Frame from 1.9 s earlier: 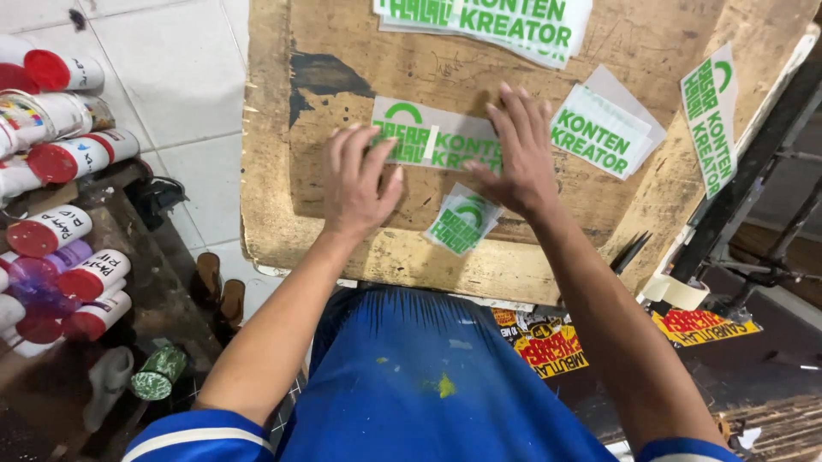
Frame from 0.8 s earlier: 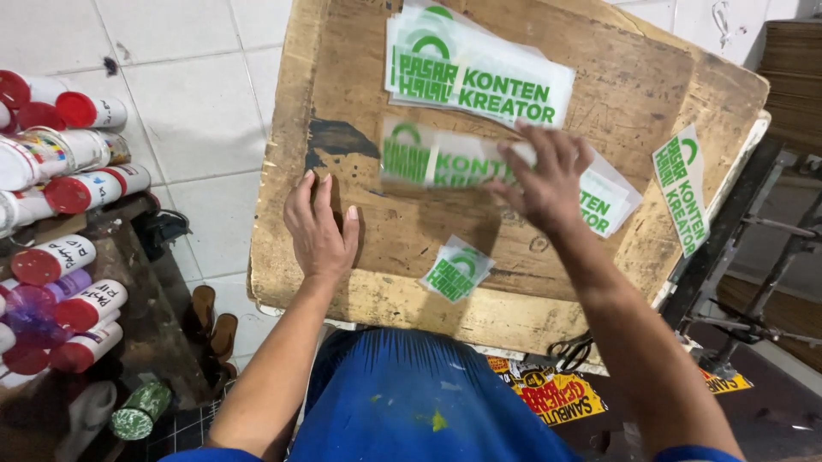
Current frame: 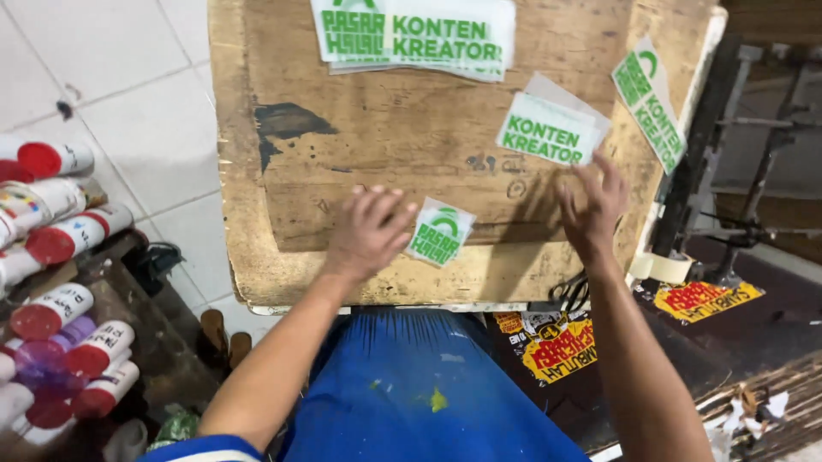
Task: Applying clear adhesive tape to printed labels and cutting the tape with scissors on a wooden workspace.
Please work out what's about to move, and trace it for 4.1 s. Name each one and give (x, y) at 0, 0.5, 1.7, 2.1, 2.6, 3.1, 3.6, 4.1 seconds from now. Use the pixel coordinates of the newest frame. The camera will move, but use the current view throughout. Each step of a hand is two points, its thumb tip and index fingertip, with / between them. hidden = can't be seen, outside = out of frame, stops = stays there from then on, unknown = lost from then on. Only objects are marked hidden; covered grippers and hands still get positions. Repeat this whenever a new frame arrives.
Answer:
small green PASAR HALAL logo label: (439, 232) (448, 246) (374, 151) stops
green KONTEN KREATOR text label: (547, 132) (547, 132) (454, 161) (454, 162) (453, 151) stops
left hand: (413, 231)/(419, 203) (445, 251)/(446, 241) (365, 160)/(351, 134) (387, 207)/(389, 171) stops
right hand: (559, 185)/(570, 165) (574, 182)/(601, 155) (486, 163)/(509, 125) (447, 207)/(447, 168) (442, 200)/(445, 159) stops

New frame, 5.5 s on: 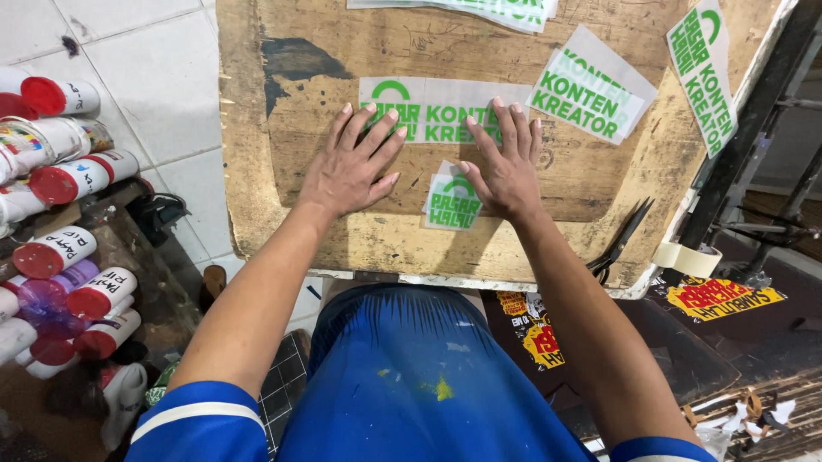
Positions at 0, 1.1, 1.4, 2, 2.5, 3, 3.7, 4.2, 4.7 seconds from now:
black scissors: (618, 246) (618, 246) (618, 246) (611, 256) (613, 297) (637, 370) (650, 327) (656, 304) (654, 300)
left hand: (399, 172)/(407, 130) (399, 172)/(407, 130) (399, 169)/(404, 131) (459, 259)/(466, 235) (709, 269)/(706, 248) (660, 268)/(660, 250) (646, 260)/(638, 253) (649, 262)/(643, 242) (646, 260)/(640, 242)
right hand: (458, 164)/(468, 121) (457, 166)/(466, 122) (457, 153)/(471, 119) (585, 283)/(604, 277) (607, 311)/(609, 306) (630, 381)/(634, 372) (654, 353)/(632, 355) (660, 328)/(644, 334) (659, 322)/(642, 331)

